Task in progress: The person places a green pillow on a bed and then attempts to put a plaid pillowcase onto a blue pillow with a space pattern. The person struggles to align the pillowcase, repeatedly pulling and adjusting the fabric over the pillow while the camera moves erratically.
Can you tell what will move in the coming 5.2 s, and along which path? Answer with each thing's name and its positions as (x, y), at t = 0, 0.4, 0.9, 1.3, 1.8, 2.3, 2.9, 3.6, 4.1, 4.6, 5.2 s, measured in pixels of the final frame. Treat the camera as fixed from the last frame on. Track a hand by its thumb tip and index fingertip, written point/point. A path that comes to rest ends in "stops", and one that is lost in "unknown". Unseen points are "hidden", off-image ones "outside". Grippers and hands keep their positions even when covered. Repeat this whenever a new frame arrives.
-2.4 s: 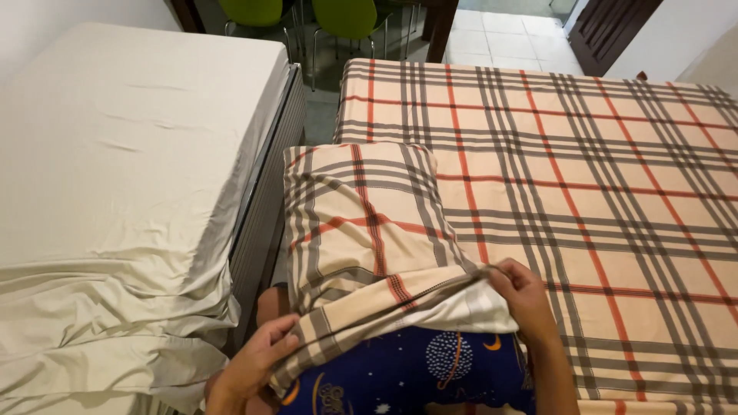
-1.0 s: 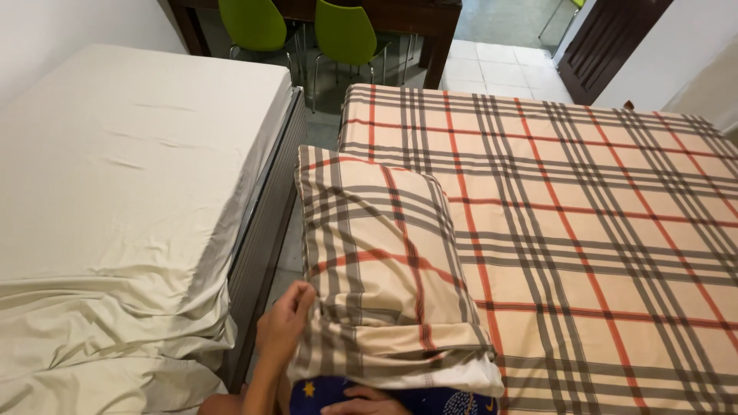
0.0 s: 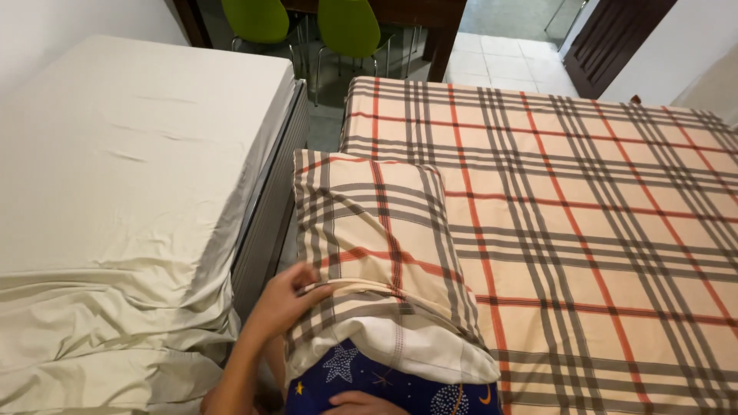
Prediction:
beige plaid pillowcase: (386, 259) (384, 256) (383, 251) (367, 262) (368, 242) (331, 215) (329, 215) (337, 236) (342, 233) (347, 236) (367, 256)
blue space-pattern pillow: (390, 386) (389, 396) (414, 396) (340, 399) (336, 382) (291, 358) (290, 359) (313, 377) (319, 376) (334, 381) (339, 386)
left hand: (331, 287)/(312, 290) (293, 308)/(291, 308) (381, 355)/(369, 328) outside (403, 414)/(416, 412) (282, 375)/(293, 360) (282, 379)/(294, 372) (394, 361)/(390, 358) (402, 332)/(409, 302) (414, 305)/(417, 293) (469, 359)/(463, 367)

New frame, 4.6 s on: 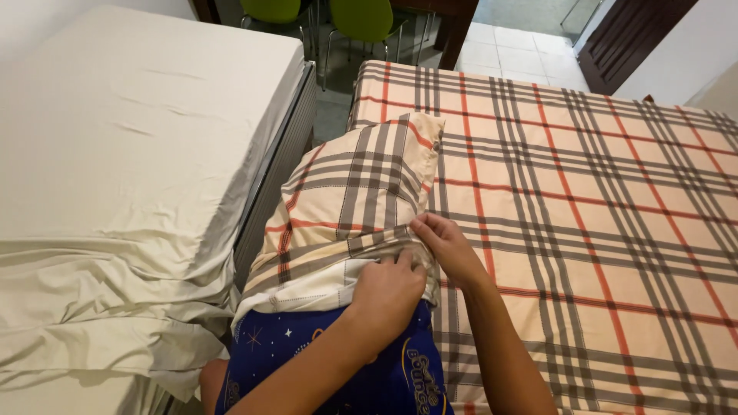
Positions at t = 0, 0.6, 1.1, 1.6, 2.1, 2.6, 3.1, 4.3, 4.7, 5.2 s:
beige plaid pillowcase: (348, 217) (367, 237) (370, 237) (368, 232) (378, 242) (383, 224) (378, 225) (382, 179) (436, 184) (425, 220)
blue space-pattern pillow: (329, 357) (333, 362) (370, 372) (372, 372) (370, 365) (371, 367) (389, 371) (361, 338) (312, 293) (299, 298)
left hand: (411, 288)/(415, 277) (463, 342)/(457, 349) (371, 338)/(374, 303) (375, 326)/(374, 316) (309, 327)/(311, 294) (333, 321)/(325, 317) (334, 340)/(340, 323) (330, 285)/(327, 267) (428, 308)/(427, 316) (372, 313)/(386, 299)
right hand: (412, 222)/(408, 229) (432, 234)/(440, 240) (378, 269)/(372, 252) (330, 252)/(328, 254) (332, 221)/(337, 226) (285, 300)/(295, 285) (278, 273)/(304, 264) (358, 205)/(353, 203) (463, 265)/(459, 262) (443, 274)/(435, 288)

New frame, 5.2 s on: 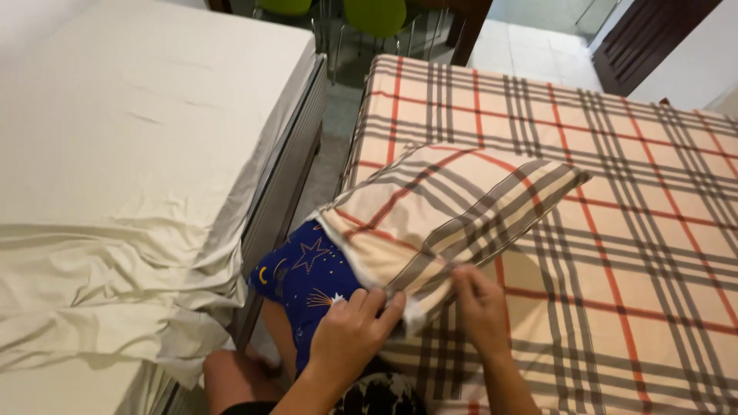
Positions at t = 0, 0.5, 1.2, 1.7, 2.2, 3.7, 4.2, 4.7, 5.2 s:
beige plaid pillowcase: (438, 217) (450, 234) (465, 229) (465, 234) (448, 239) stops
blue space-pattern pillow: (309, 290) (327, 305) (348, 330) (368, 344) (438, 354) (423, 356) (418, 353) (417, 361) (422, 375)
left hand: (383, 308)/(397, 294) (419, 356)/(420, 350) (382, 283)/(393, 252) (435, 315)/(435, 308) (386, 286)/(370, 289) (370, 288)/(364, 295) (346, 272)/(348, 284) (342, 275)/(347, 278) (369, 260)/(371, 258)
right hand: (455, 272)/(447, 285) (440, 328)/(450, 291) (472, 315)/(459, 306) (500, 331)/(488, 311) (530, 302)/(511, 289) (465, 266)/(461, 271) (463, 277)/(459, 281) (434, 315)/(440, 289) (476, 263)/(462, 262)

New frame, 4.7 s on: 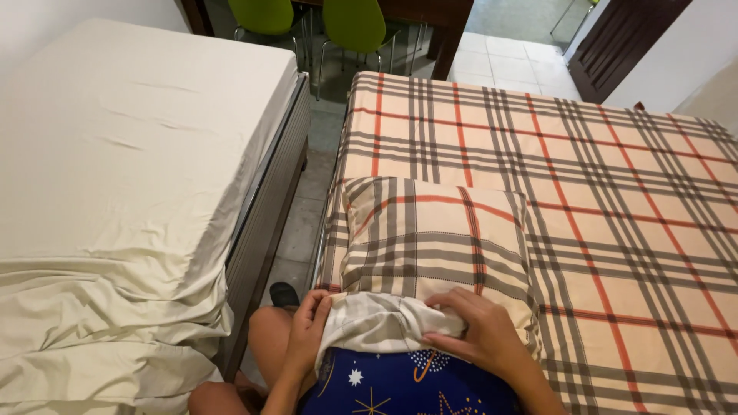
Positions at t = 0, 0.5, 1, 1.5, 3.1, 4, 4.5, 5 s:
beige plaid pillowcase: (432, 259) (432, 261) (432, 265) (430, 255) (437, 241) (412, 227) (419, 251) (428, 262)
blue space-pattern pillow: (409, 386) (415, 402) (413, 403) (409, 383) (429, 359) (391, 365) (403, 370) (419, 379)
left hand: (329, 300)/(335, 302) (355, 283)/(357, 281) (362, 312)/(351, 309) (374, 281)/(368, 296) (354, 246)/(349, 231) outside unknown
right hand: (424, 338)/(429, 310) (462, 282)/(449, 282) (451, 315)/(448, 338) (434, 301)/(437, 288) (553, 271)/(553, 263) (471, 201)/(471, 224) (474, 244)/(478, 257) (479, 282)/(497, 294)

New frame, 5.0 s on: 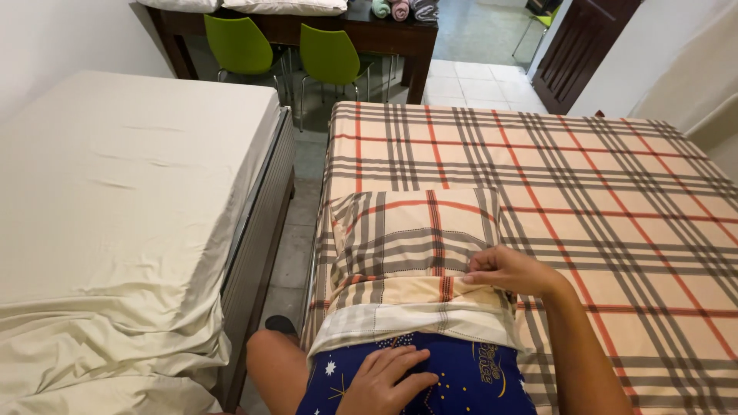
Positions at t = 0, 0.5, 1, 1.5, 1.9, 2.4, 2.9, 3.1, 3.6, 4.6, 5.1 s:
beige plaid pillowcase: (415, 265) (419, 263) (424, 263) (425, 263) (424, 264) (417, 270) (323, 293) (327, 296) (357, 294) (351, 264) (379, 274)
blue space-pattern pillow: (415, 375) (423, 378) (429, 374) (422, 367) (420, 367) (421, 377) (471, 392) (468, 395) outside (440, 398) (535, 379)
left hand: (438, 411)/(436, 376) (410, 288)/(409, 279) (436, 291)/(431, 287) (405, 272)/(392, 281) (343, 278)/(354, 286) (330, 297)/(344, 294) (332, 334)/(335, 300) (343, 299)/(342, 278) (351, 248)/(350, 262) (347, 260)/(352, 265) (378, 352)/(379, 335)
right hand: (464, 279)/(481, 289) (467, 249)/(482, 253) (474, 262)/(475, 271) (467, 254)/(463, 268) (456, 241)/(464, 260) (432, 254)/(433, 261) (391, 276)/(393, 272) (408, 282)/(406, 267) (483, 401)/(483, 380) outside (572, 333)/(558, 355)

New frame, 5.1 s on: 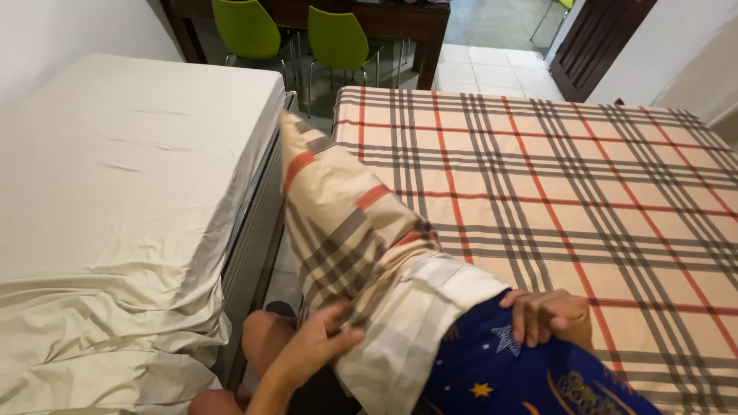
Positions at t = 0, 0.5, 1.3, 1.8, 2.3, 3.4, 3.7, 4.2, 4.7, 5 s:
beige plaid pillowcase: (369, 259) (436, 245) (410, 250) (357, 277) (337, 272) (330, 276) (330, 286) (329, 284) (326, 285) (322, 273)
blue space-pattern pillow: (519, 367) (545, 354) (537, 329) (496, 324) (481, 329) (465, 321) (466, 327) (463, 331) stops
left hand: (364, 335)/(367, 319) (398, 337)/(389, 344) (397, 297)/(396, 309) (328, 304)/(325, 311) (365, 304)/(361, 285) (319, 342)/(323, 310) (316, 373)/(317, 366) (282, 339)/(293, 342) (296, 334)/(298, 323) (337, 287)/(327, 272)
right hand: (557, 323)/(544, 344) (596, 317)/(584, 305) (504, 343)/(495, 314) (469, 363)/(456, 338) (432, 281)/(436, 274) (443, 272)/(439, 262) (445, 259)/(441, 253) stops

